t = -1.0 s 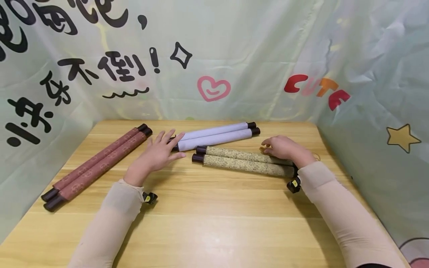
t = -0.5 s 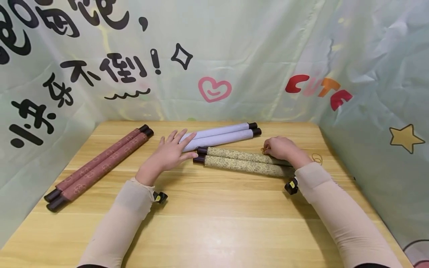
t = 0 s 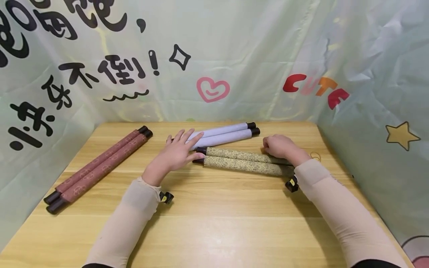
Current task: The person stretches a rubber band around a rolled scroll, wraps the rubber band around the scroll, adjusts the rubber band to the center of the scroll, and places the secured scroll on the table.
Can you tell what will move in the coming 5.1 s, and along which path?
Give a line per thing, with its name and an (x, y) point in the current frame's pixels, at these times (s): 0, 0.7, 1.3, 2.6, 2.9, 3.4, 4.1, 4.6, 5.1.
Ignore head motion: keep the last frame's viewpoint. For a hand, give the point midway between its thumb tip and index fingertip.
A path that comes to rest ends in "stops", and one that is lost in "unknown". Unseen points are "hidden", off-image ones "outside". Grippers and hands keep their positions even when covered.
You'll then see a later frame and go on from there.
tan rubber band: (265, 149) (258, 143) (248, 144) (236, 152) (236, 152) (238, 147) (237, 146) (234, 150) (235, 151)
left hand: (207, 144) (225, 144) (235, 142) (238, 153) (237, 152) (234, 149) (233, 148) (235, 151) (236, 153)
right hand: (269, 150) (262, 143) (252, 144) (241, 152) (242, 151) (249, 146) (247, 145) (239, 151) (240, 152)

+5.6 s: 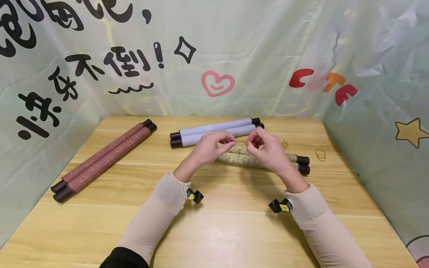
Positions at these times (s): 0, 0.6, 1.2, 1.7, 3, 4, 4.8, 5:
tan rubber band: (241, 143) (236, 145) (239, 138) (237, 146) (244, 134) (243, 142) (243, 140) (244, 143)
right hand: (253, 142) (240, 147) (250, 141) (241, 143) (260, 132) (251, 142) stops

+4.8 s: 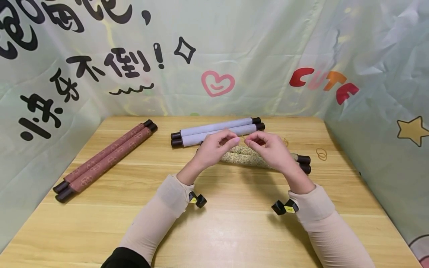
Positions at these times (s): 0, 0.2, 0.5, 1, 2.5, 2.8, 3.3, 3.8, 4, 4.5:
tan rubber band: (243, 139) (244, 143) (243, 143) (242, 143) (268, 142) (276, 144) (294, 145) stops
left hand: (244, 142) (247, 145) (245, 146) (243, 144) (261, 144) (267, 146) (280, 152) (292, 160) (294, 163) (295, 165)
right hand: (250, 142) (250, 143) (250, 142) (248, 143) (276, 135) (287, 137) (299, 138) (304, 136) stops

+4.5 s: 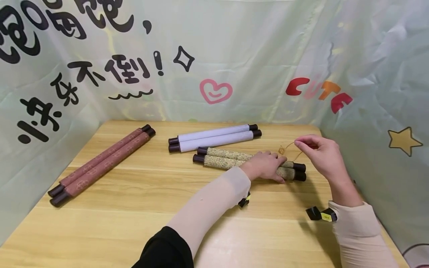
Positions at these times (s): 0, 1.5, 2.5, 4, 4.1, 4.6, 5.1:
green-gold patterned scroll: (249, 164) (229, 159) (203, 160) (209, 166) (210, 167) (217, 173) (211, 170)
tan rubber band: (292, 150) (285, 153) (261, 156) (261, 159) (261, 161) (264, 167) (265, 171)
left hand: (291, 171) (267, 157) (240, 153) (243, 166) (244, 167) (252, 178) (253, 184)
right hand: (300, 143) (292, 143) (267, 146) (265, 143) (263, 144) (266, 143) (269, 143)

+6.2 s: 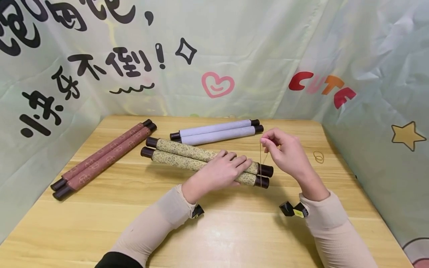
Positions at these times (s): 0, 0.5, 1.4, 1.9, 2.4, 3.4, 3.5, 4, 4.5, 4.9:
green-gold patterned scroll: (207, 162) (202, 159) (211, 152) (197, 144) (201, 148) (206, 154) (204, 154) (211, 156) (216, 160) (208, 157)
tan rubber band: (262, 163) (262, 156) (264, 138) (253, 124) (255, 128) (281, 133) (280, 130) (261, 149) (266, 160) (265, 162)
left hand: (250, 174) (248, 166) (246, 146) (230, 132) (236, 138) (243, 152) (241, 149) (246, 155) (253, 169) (250, 173)
right hand: (266, 141) (268, 139) (278, 132) (271, 135) (271, 141) (294, 125) (291, 130) (273, 139) (269, 141) (273, 138)

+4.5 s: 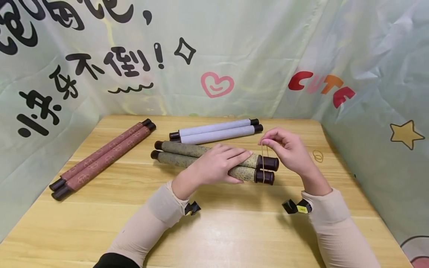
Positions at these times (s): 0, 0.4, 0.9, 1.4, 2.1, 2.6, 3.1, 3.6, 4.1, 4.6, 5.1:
green-gold patterned scroll: (214, 162) (206, 158) (201, 153) (207, 151) (201, 145) (197, 146) (196, 151) (199, 157) (201, 164) (202, 174) (200, 160)
tan rubber band: (264, 162) (263, 163) (262, 150) (266, 145) (254, 132) (246, 126) (244, 126) (251, 134) (250, 139) (245, 140) (239, 140)
left hand: (251, 170) (249, 173) (246, 156) (247, 149) (238, 138) (233, 132) (232, 135) (238, 144) (241, 150) (247, 160) (237, 146)
right hand: (267, 143) (272, 139) (273, 135) (276, 133) (262, 139) (257, 143) (258, 139) (260, 136) (255, 142) (248, 149) (243, 154)

